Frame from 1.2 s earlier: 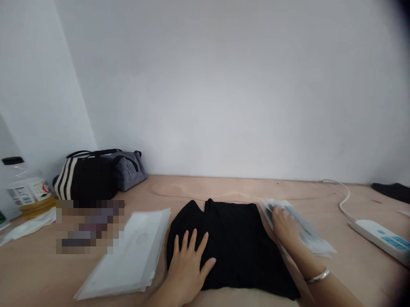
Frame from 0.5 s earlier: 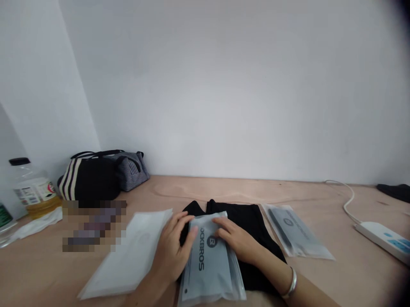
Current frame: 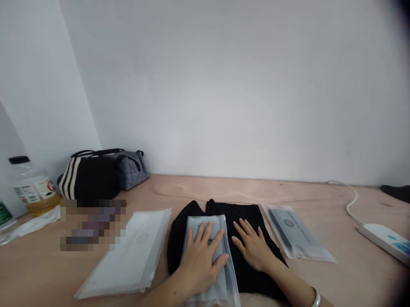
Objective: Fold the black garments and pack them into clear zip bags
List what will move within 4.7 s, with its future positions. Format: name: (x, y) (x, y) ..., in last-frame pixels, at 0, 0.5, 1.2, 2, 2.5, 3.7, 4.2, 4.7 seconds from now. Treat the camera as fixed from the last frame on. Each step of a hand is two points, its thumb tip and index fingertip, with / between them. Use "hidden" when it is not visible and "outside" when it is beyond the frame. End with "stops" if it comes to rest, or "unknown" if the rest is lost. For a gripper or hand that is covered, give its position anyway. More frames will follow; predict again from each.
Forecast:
right hand: (234, 238)/(234, 223) (225, 222)/(225, 226) (220, 217)/(221, 223) (221, 228)/(222, 235) (226, 258)/(228, 266) (222, 232)/(223, 238) (237, 228)/(237, 222) (241, 219)/(244, 206)

